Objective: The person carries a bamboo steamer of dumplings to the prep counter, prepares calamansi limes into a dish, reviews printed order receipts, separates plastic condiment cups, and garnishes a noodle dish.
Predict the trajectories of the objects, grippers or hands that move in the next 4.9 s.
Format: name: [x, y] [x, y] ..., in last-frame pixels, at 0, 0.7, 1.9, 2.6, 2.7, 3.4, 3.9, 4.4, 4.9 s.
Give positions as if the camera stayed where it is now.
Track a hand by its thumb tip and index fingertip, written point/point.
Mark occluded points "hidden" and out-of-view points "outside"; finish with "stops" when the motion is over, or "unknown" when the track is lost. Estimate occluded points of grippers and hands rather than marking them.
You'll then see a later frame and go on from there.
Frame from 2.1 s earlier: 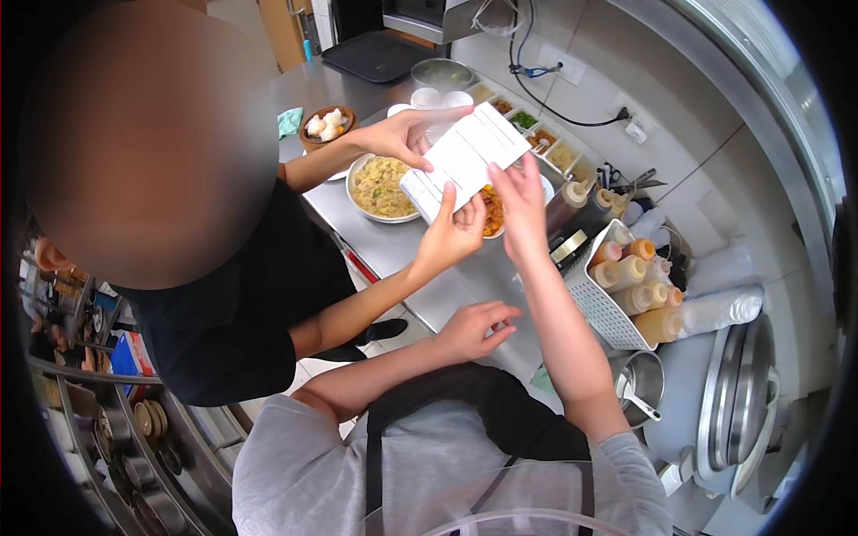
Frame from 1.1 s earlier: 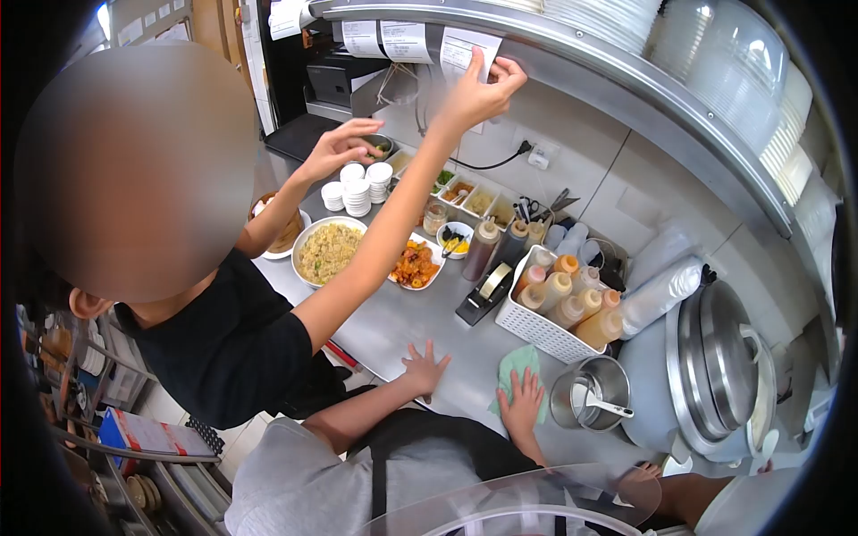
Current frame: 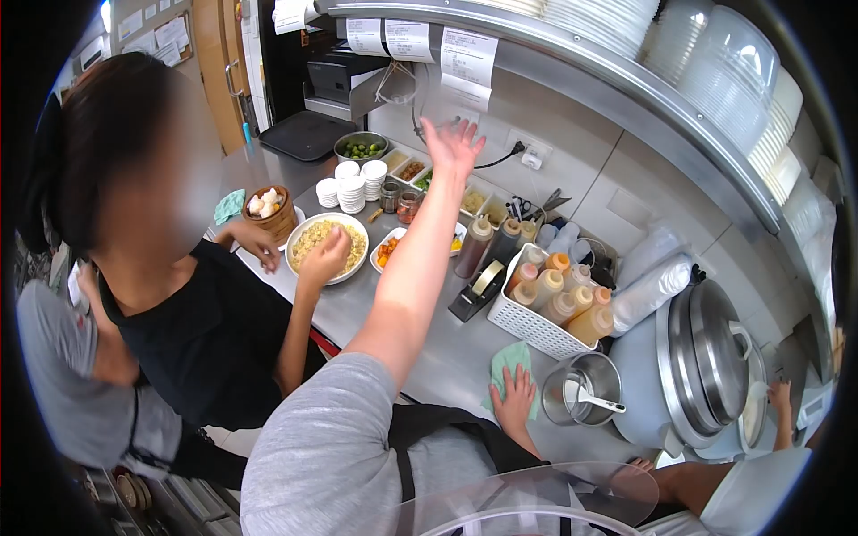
long printed order receipt: [466, 67] [458, 83] [466, 77] [467, 76] [469, 76] [470, 75] [472, 77] [474, 69] [476, 60]
left hand: [422, 117]/[452, 118] [406, 126]/[406, 118] [437, 91]/[452, 87] [449, 102]/[446, 109] [449, 101]/[446, 110] [433, 89]/[447, 84] [437, 91]/[448, 83] [447, 93]/[455, 80] [454, 86]/[461, 80]
right hand: [492, 389]/[507, 370] [492, 389]/[507, 370] [461, 100]/[514, 88] [475, 99]/[515, 87] [469, 100]/[514, 87] [459, 118]/[511, 99] [464, 106]/[513, 97] [468, 93]/[518, 86] [468, 90]/[518, 82]

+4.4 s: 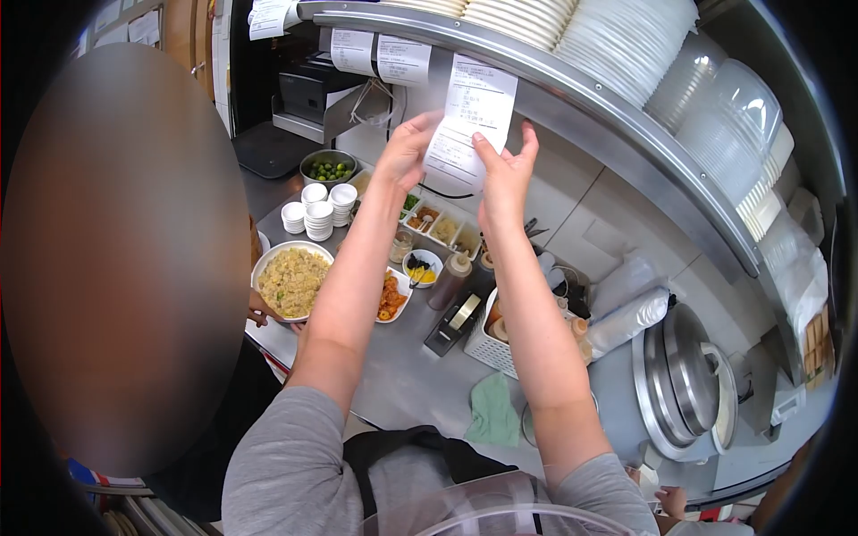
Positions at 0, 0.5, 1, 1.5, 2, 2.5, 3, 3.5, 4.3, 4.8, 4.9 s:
long printed order receipt: [479, 105] [478, 92] [478, 91] [479, 89] [482, 90] [478, 81] [479, 83] [467, 76] [483, 107] stops
short printed order slip: [457, 157] [462, 155] [464, 154] [460, 157] [463, 160] [466, 159] [467, 162] [491, 176] [534, 280] [578, 327] [599, 338]
left hand: [445, 130]/[453, 114] [451, 120]/[459, 114] [449, 116]/[459, 110] [456, 115]/[464, 114] [455, 99]/[462, 96] [454, 111]/[464, 101] [460, 95]/[468, 84] [446, 84]/[451, 76] [535, 257]/[516, 241] [580, 304]/[569, 291] [595, 319]/[584, 308]
right hand: [474, 136]/[523, 127] [472, 131]/[522, 122] [474, 131]/[526, 122] [475, 133]/[528, 127] [476, 135]/[528, 129] [476, 138]/[525, 125] [474, 139]/[518, 125] [498, 154]/[533, 135] [551, 261]/[551, 253] [596, 297]/[586, 308] [618, 324]/[614, 328]

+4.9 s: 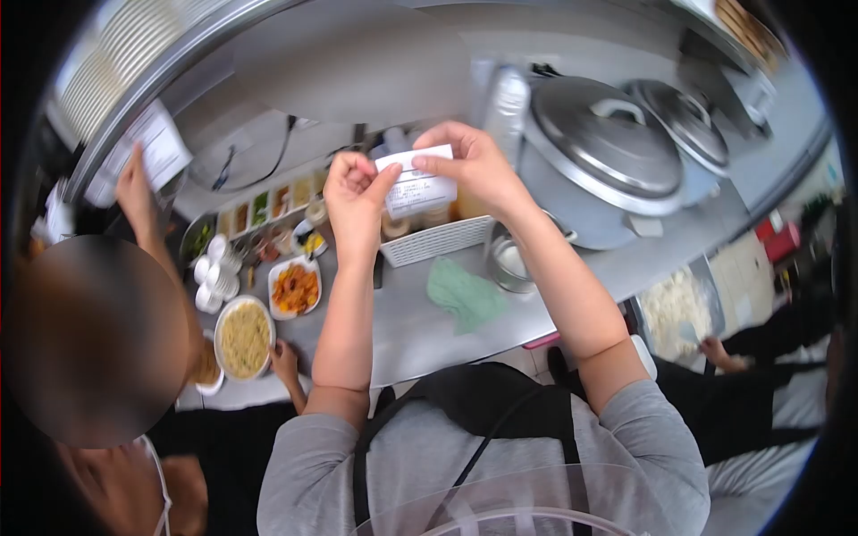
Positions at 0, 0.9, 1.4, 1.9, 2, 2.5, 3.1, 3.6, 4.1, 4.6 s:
short printed order slip: [417, 181] [742, 520] hidden hidden hidden hidden hidden hidden hidden hidden
green cleaning cloth: [464, 293] [464, 293] [464, 293] [464, 293] [464, 293] [464, 293] [451, 287] [387, 363] [462, 281] hidden
left hand: [399, 167]/[373, 171] [674, 404]/[677, 397] [665, 515]/[674, 509] [662, 531]/[669, 524] [659, 535]/[667, 526] [604, 496]/[610, 487] [439, 371]/[437, 362] [391, 310]/[389, 305] [152, 238]/[150, 229] [241, 342]/[242, 343]

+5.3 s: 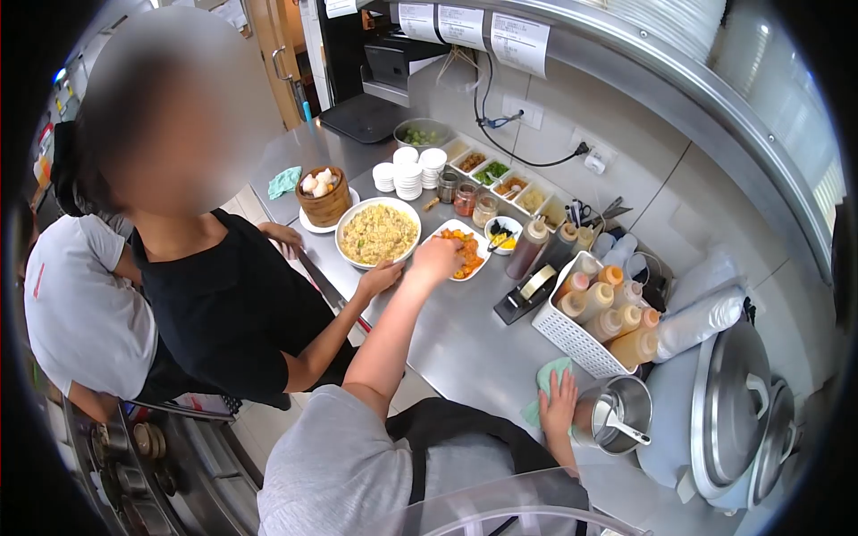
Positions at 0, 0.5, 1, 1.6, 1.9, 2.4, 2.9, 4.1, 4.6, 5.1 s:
left hand: [462, 263]/[457, 255] [472, 382]/[468, 368] [473, 382]/[468, 370] [473, 382]/[468, 371] [473, 381]/[469, 369] [414, 88]/[399, 52] [453, 243]/[447, 230] [451, 372]/[456, 333] [447, 375]/[455, 340] [447, 374]/[453, 339]

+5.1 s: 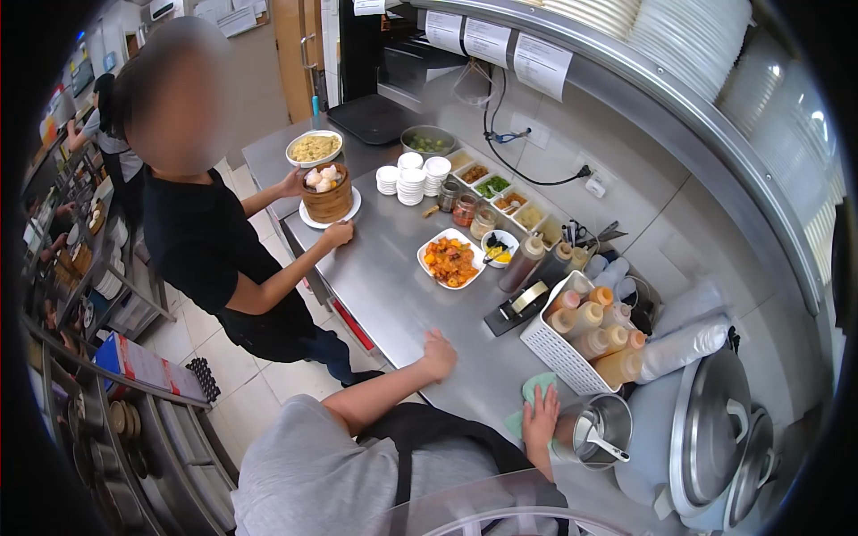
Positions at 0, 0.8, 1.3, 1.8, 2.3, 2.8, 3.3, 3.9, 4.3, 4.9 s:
white square dish of orange food: [450, 260] [450, 260] [446, 260] [393, 240] [386, 233] [369, 216] [355, 155] stops
left hand: [434, 380]/[442, 346] [412, 273]/[409, 277] [415, 261]/[420, 257] [375, 258]/[370, 252] [375, 252]/[377, 252] [356, 234]/[360, 233] [442, 314]/[439, 321] [458, 344]/[465, 334] [459, 344]/[464, 340] [463, 344]/[464, 344]

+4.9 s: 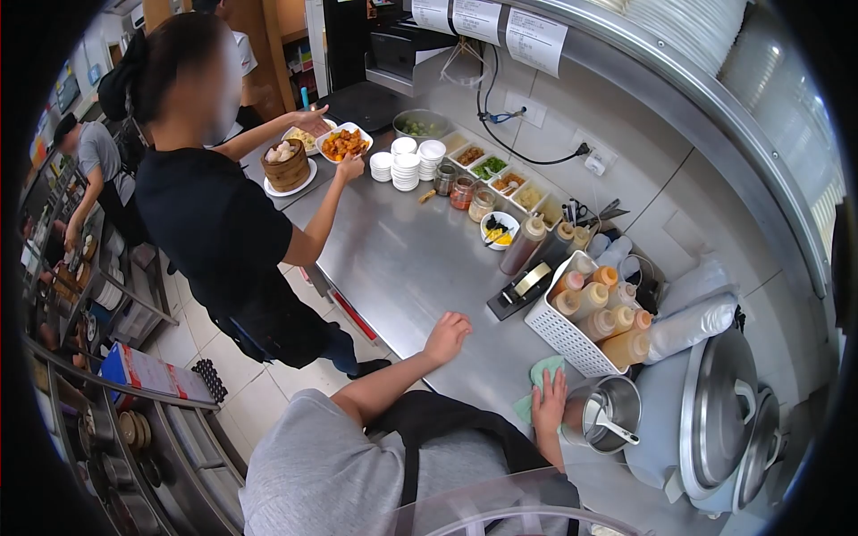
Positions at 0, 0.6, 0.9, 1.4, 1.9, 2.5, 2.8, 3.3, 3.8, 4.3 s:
green cleaning cloth: hidden hidden hidden [545, 380] [545, 381] [544, 382] [495, 377] [521, 366] [533, 368] [533, 368]

